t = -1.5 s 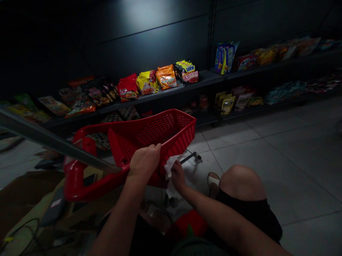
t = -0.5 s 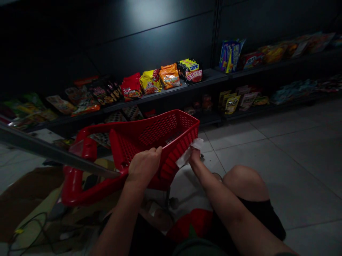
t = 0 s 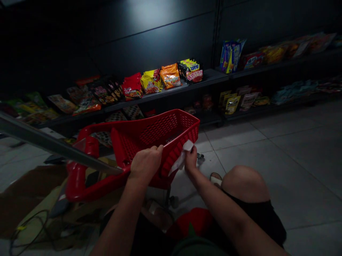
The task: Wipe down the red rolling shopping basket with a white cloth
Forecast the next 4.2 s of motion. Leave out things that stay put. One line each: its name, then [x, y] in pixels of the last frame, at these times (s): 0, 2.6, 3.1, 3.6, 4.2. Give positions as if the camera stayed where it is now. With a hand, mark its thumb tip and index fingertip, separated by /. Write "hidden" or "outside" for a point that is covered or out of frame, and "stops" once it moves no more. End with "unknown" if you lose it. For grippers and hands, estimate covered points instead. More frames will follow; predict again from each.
white cloth: [182, 156] hidden hidden hidden [205, 143]
left hand: [158, 153]/[160, 150] [160, 155]/[162, 153] [162, 154]/[164, 153] [165, 156]/[164, 157] [153, 160]/[152, 162]

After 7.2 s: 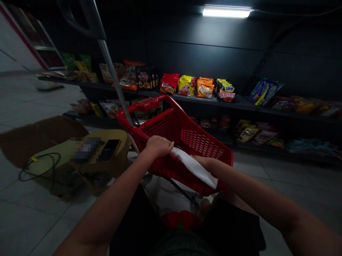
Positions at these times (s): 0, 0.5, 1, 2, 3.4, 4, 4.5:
red rolling shopping basket: [179, 148] [182, 146] [182, 147] [173, 141] [178, 131] [184, 131] [185, 131]
white cloth: [194, 167] [200, 175] [206, 184] [203, 173] [197, 187] [202, 181] [186, 198]
left hand: [174, 143]/[167, 147] [176, 142]/[168, 146] [176, 142]/[168, 146] [183, 155]/[173, 160] [183, 145]/[174, 149] [205, 164]/[197, 166] [208, 166]/[200, 166]

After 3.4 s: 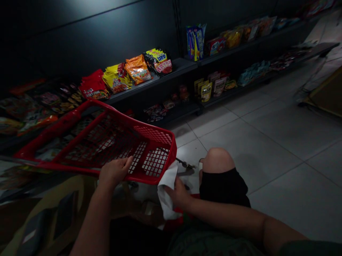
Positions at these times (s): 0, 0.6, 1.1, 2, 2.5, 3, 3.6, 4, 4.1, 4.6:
red rolling shopping basket: [119, 146] [117, 148] [117, 147] [115, 148] [116, 150] [115, 149] [119, 147] [117, 156] [119, 158] [124, 159]
white cloth: [167, 190] [170, 180] [157, 214] [180, 155] [175, 175] [166, 194] [164, 190] [170, 147] [165, 143] [151, 134]
left hand: [132, 158]/[130, 166] [162, 164]/[161, 167] [166, 163]/[163, 165] [164, 166]/[163, 167] [163, 168]/[162, 169] [162, 169]/[160, 169] [160, 169]/[158, 170] [156, 180]/[158, 179] [154, 187]/[157, 183] [138, 196]/[137, 201]
right hand: [165, 184]/[165, 172] [167, 180]/[167, 169] [154, 206]/[153, 194] [179, 153]/[180, 147] [174, 167]/[174, 160] [168, 180]/[169, 174] [165, 172]/[165, 168] [169, 159]/[169, 151] [166, 157]/[161, 150] [155, 148]/[148, 143]

